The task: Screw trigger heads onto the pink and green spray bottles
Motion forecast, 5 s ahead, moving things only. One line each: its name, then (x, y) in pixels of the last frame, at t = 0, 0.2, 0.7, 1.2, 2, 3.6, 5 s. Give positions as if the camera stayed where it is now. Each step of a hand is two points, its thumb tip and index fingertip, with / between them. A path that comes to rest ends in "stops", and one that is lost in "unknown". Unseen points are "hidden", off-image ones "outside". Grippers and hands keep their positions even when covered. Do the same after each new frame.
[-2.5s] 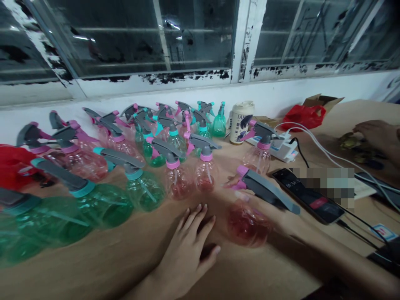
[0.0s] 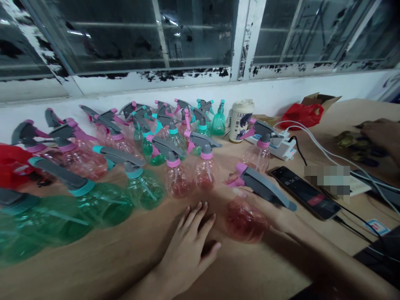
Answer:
pink spray bottle with grey trigger head: (248, 208) (248, 208) (248, 209) (248, 209) (248, 209) (248, 209) (233, 162)
right hand: (237, 190)/(236, 192) (237, 192)/(235, 187) (241, 193)/(246, 195) (239, 192)/(245, 198) (241, 193)/(245, 195) (238, 201)/(237, 194) (232, 160)/(240, 153)

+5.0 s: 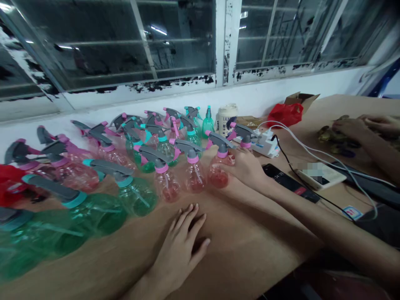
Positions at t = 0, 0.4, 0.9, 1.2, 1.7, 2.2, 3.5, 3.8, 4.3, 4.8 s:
pink spray bottle with grey trigger head: (242, 144) (242, 144) (242, 144) (242, 144) (244, 154) (246, 155) (189, 262) (169, 266) (151, 246) (148, 244)
left hand: (205, 240)/(206, 217) (206, 239)/(206, 217) (207, 234)/(206, 213) (201, 196)/(203, 176) (199, 186)/(203, 169) (196, 189)/(203, 170) (212, 288)/(192, 233) (196, 296)/(181, 231) (172, 282)/(168, 229) (171, 279)/(168, 231)
right hand: (217, 163)/(225, 156) (214, 161)/(223, 152) (231, 164)/(233, 155) (256, 157)/(255, 156) (243, 155)/(248, 143) (241, 156)/(247, 152) (184, 296)/(175, 222) (162, 252)/(154, 241) (159, 228)/(150, 221) (155, 229)/(155, 225)

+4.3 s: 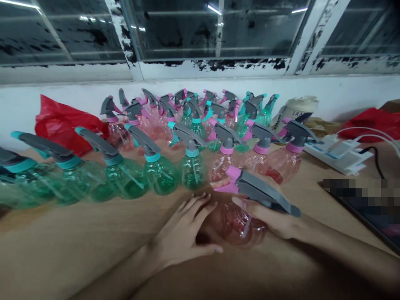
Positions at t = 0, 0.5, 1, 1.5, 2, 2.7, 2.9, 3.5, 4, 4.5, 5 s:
pink spray bottle with grey trigger head: (245, 215) (239, 208) (239, 204) (242, 204) (247, 202) (250, 199) (250, 198) (250, 198) (252, 197) (252, 200) (253, 201)
left hand: (221, 254)/(217, 205) (220, 251)/(216, 207) (218, 245)/(215, 206) (216, 237)/(214, 206) (213, 233)/(214, 207) stops
right hand: (234, 201)/(226, 190) (232, 200)/(229, 197) (230, 199)/(229, 197) (231, 201)/(226, 193) (231, 199)/(228, 196) (232, 198)/(233, 197) (233, 199)/(227, 193) (233, 199)/(229, 192) (235, 197)/(245, 204) (234, 197)/(230, 191) (234, 195)/(234, 201)

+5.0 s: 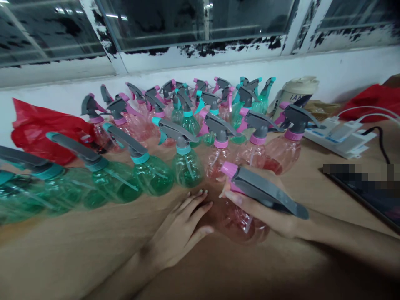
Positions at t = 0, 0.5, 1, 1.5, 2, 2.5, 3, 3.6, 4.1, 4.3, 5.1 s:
pink spray bottle with grey trigger head: (246, 212) (247, 211) (247, 212) (247, 213) (245, 214) (249, 215) (299, 207) (324, 152) (317, 147) stops
left hand: (211, 230)/(212, 204) (212, 229)/(212, 204) (211, 229)/(213, 204) (211, 229)/(213, 203) (213, 231)/(211, 204) (213, 230)/(212, 206) (220, 234)/(215, 206) (235, 240)/(248, 221) (252, 244)/(268, 228) (250, 244)/(266, 224) (35, 269)/(58, 250)
right hand: (230, 195)/(230, 202) (234, 198)/(230, 188) (231, 198)/(229, 192) (231, 196)/(231, 199) (224, 210)/(219, 169) (236, 233)/(233, 185) (305, 213)/(303, 193) (328, 149)/(329, 139) (318, 142)/(319, 132) (349, 157)/(360, 137) (160, 292)/(152, 286)

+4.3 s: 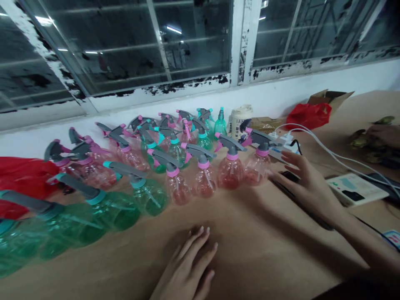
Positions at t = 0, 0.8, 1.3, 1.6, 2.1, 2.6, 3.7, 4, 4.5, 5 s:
green spray bottle with grey trigger head: hidden outside outside outside hidden outside (186, 230) (182, 227) stops
left hand: (205, 269)/(217, 246) outside outside outside outside outside/(137, 264) (191, 251)/(188, 221) (184, 239)/(181, 216) (183, 239)/(182, 220) (182, 240)/(182, 223)
right hand: (271, 174)/(278, 155) outside outside outside outside (119, 297)/(136, 248) (184, 205)/(183, 202) (182, 205)/(192, 212) (183, 206)/(186, 207) (185, 210)/(184, 206)

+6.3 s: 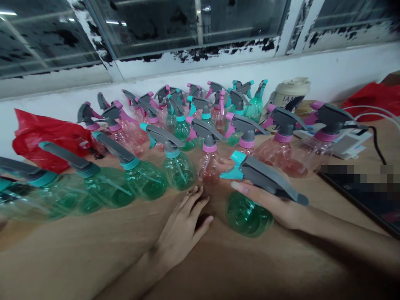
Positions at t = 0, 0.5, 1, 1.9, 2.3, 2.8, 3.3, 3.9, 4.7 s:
green spray bottle with grey trigger head: (251, 204) (251, 205) (252, 206) (253, 207) (253, 208) (254, 209) (254, 207) (254, 207) (248, 223)
right hand: (234, 186)/(230, 186) (235, 187)/(226, 178) (235, 183)/(239, 194) (234, 187)/(242, 193) (231, 188)/(227, 184) (231, 192)/(237, 192) (232, 190)/(234, 189) (233, 188)/(223, 181) (229, 206)/(223, 193)

